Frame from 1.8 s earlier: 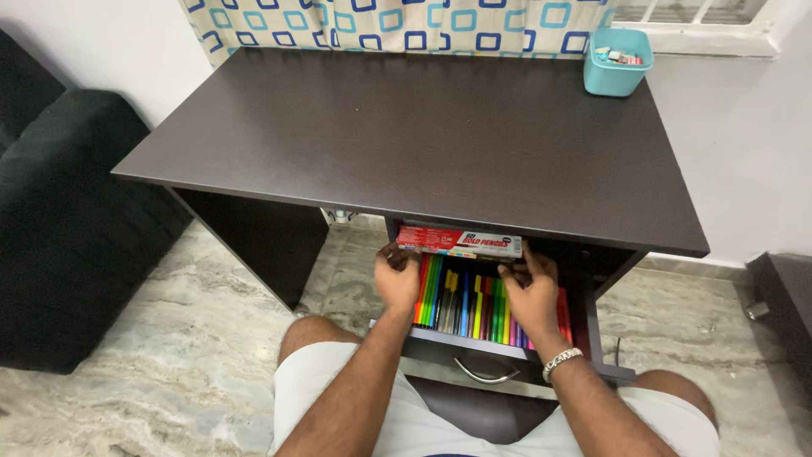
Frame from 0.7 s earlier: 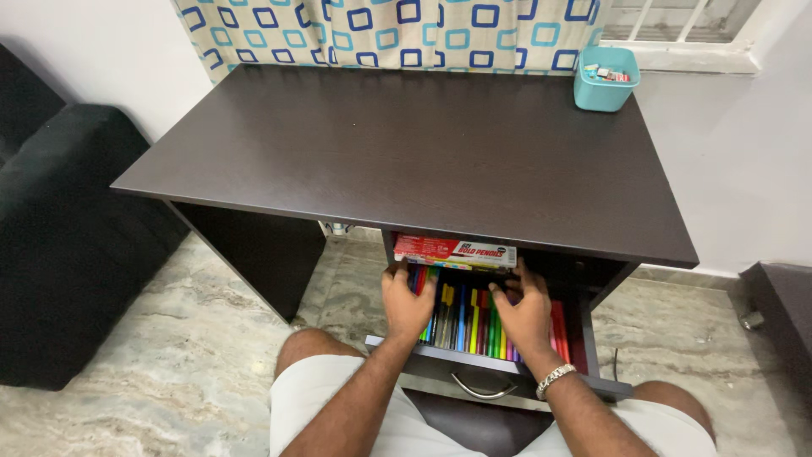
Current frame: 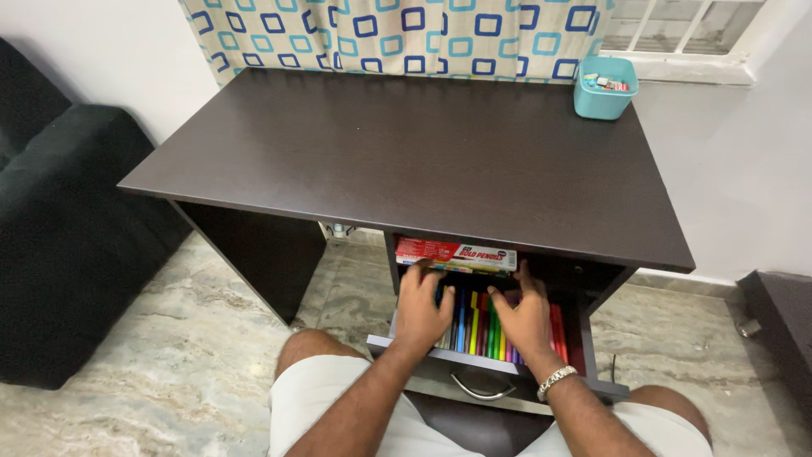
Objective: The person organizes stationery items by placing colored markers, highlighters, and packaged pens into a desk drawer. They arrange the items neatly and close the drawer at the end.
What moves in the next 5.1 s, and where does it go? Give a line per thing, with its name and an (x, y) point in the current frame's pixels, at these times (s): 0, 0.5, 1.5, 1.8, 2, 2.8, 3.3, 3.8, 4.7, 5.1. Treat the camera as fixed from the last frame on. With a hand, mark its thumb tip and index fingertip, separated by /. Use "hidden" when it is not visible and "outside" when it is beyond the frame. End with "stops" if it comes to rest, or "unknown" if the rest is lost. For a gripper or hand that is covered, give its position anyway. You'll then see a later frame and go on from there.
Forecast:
teal plastic tub of erasers: (605, 88) (605, 88) (605, 88) (605, 88) (605, 88) (605, 88) (606, 87) (591, 102) (564, 123) (553, 134)
left hand: (450, 289)/(441, 274) (465, 299)/(463, 284) (532, 211)/(514, 174) (562, 194)/(534, 156) (575, 177)/(545, 137) (582, 125)/(588, 74) (581, 107)/(591, 77) (572, 123)/(575, 68) (556, 150)/(545, 107) (542, 162)/(532, 119)
right hand: (492, 288)/(523, 258) (505, 290)/(515, 270) (573, 210)/(600, 178) (583, 194)/(620, 155) (584, 180)/(628, 128) (593, 128)/(631, 75) (595, 117)/(621, 82) (581, 128)/(623, 100) (569, 147)/(601, 96) (561, 159)/(594, 98)

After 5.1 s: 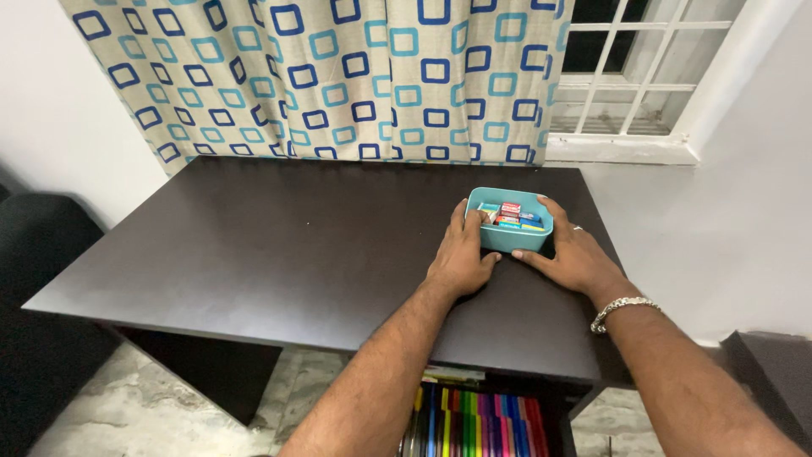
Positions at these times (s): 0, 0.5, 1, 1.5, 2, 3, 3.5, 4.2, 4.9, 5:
teal plastic tub of erasers: (509, 221) (502, 240) (505, 259) (500, 288) (497, 314) (489, 369) (486, 427) (517, 437) (531, 398) (532, 394)
left hand: (497, 259)/(483, 216) (484, 276)/(476, 239) (477, 296)/(476, 261) (474, 331)/(442, 252) (474, 360)/(446, 272) (464, 427)/(427, 331) outside/(430, 378) outside/(466, 405) (523, 453)/(496, 403) (519, 446)/(495, 406)
right hand: (516, 256)/(542, 194) (512, 278)/(539, 210) (518, 306)/(545, 232) (515, 337)/(540, 257) (510, 369)/(538, 282) (499, 443)/(527, 330) outside/(541, 378) outside/(548, 406) (571, 405)/(564, 388) (576, 402)/(565, 393)

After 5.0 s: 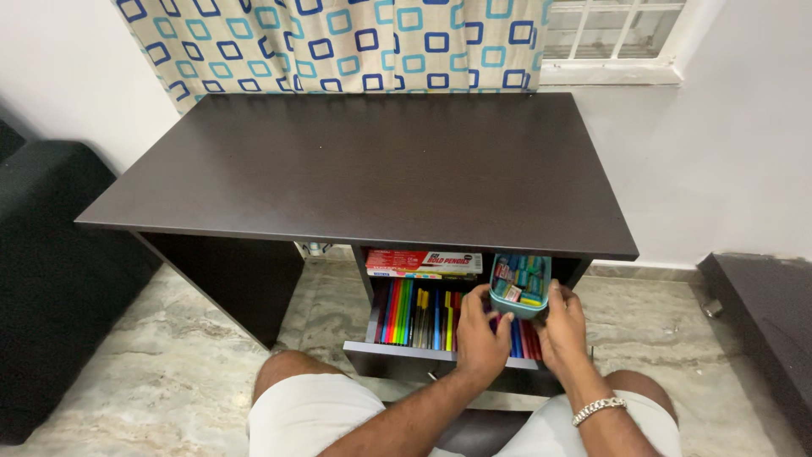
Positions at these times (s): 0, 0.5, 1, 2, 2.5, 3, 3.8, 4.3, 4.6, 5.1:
teal plastic tub of erasers: (520, 283) (521, 274) (521, 270) (524, 259) stops
left hand: (508, 316)/(488, 287) (522, 333)/(505, 287) (528, 350)/(508, 286) (508, 307)/(511, 258) (506, 300)/(507, 252) (444, 310)/(439, 308) (436, 350)/(410, 310) (440, 357)/(424, 311) (421, 359)/(427, 312) (430, 361)/(434, 308)
right hand: (557, 285)/(548, 283) (537, 291)/(540, 277) (521, 302)/(528, 289) (516, 290)/(518, 259) (504, 293)/(515, 259) (494, 309)/(501, 298) (479, 353)/(493, 319) (461, 355)/(474, 319) (467, 366)/(478, 325) (468, 369)/(476, 321)

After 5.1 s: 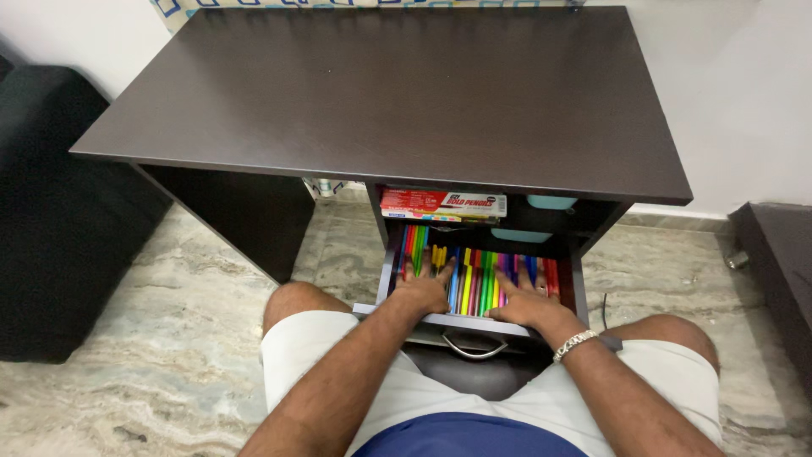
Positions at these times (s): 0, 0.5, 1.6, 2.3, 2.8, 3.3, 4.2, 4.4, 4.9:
left hand: (448, 311)/(453, 257) (448, 313)/(449, 259) (433, 299)/(426, 261) (445, 300)/(431, 260) (440, 299)/(431, 268) (446, 298)/(440, 258) (456, 286)/(442, 245) (463, 278)/(450, 237) (467, 261)/(469, 244)
right hand: (487, 319)/(497, 271) (491, 318)/(489, 274) (443, 289)/(436, 254) (449, 299)/(452, 252) (453, 303)/(453, 254) (451, 299)/(449, 259) (474, 276)/(482, 239) (474, 278)/(486, 238) (474, 283)/(482, 249)

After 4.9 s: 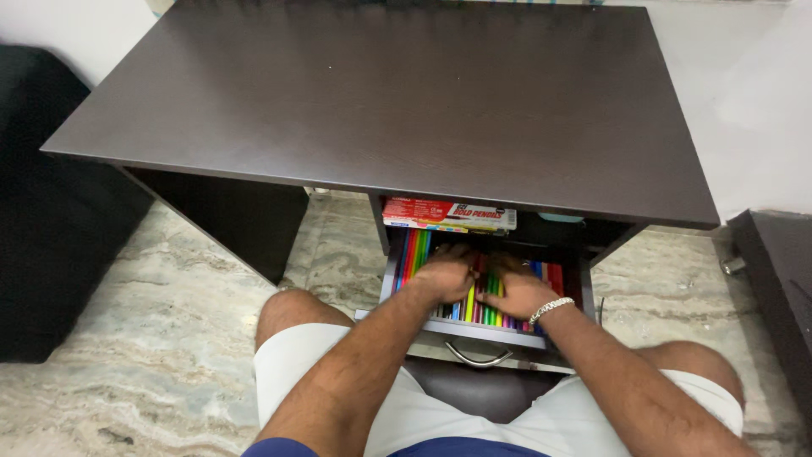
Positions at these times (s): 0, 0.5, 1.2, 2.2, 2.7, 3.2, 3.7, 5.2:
dark desk drawer with metal handle: (482, 320) (482, 320) (482, 320) (482, 320) (482, 320) (482, 320) (482, 320) (489, 304)
left hand: (474, 276)/(475, 257) (475, 287)/(477, 266) (470, 271)/(466, 244) (461, 290)/(454, 255) (442, 292)/(427, 278) (449, 317)/(440, 297) (450, 319)/(442, 315) (455, 312)/(394, 253)
right hand: (480, 299)/(488, 262) (494, 303)/(506, 261) (503, 286)/(517, 250) (513, 298)/(519, 279) (559, 305)/(547, 304) (511, 316)/(522, 296) (512, 312)/(524, 290) (518, 325)/(531, 280)

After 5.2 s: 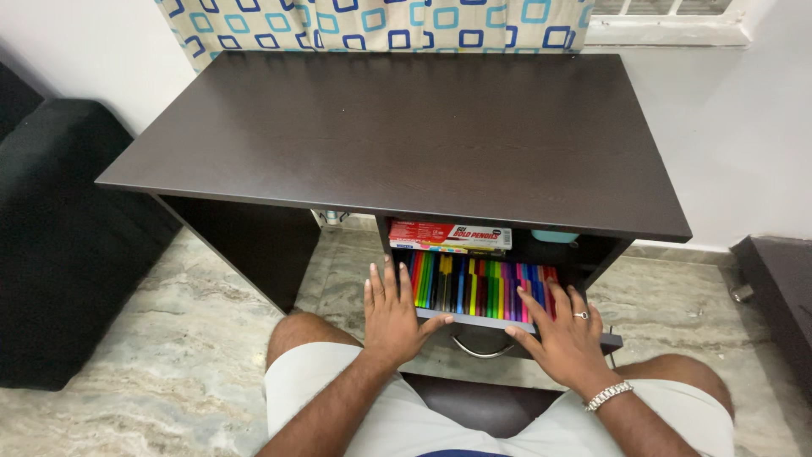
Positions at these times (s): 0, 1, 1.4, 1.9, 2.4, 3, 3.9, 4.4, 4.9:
dark desk drawer with metal handle: (486, 315) (484, 295) (484, 290) (486, 285) stops
left hand: (451, 317)/(397, 265) (435, 289)/(426, 282) (434, 283)/(427, 270) (434, 294)/(429, 259) (427, 316)/(440, 270) (423, 313)/(437, 264) (423, 314)/(438, 264) (425, 313)/(436, 265) (438, 304)/(429, 273)
right hand: (512, 332)/(524, 291) (511, 301)/(544, 285) (526, 307)/(539, 284) (517, 324)/(538, 281) (518, 321)/(536, 279) (510, 316)/(535, 274) stops

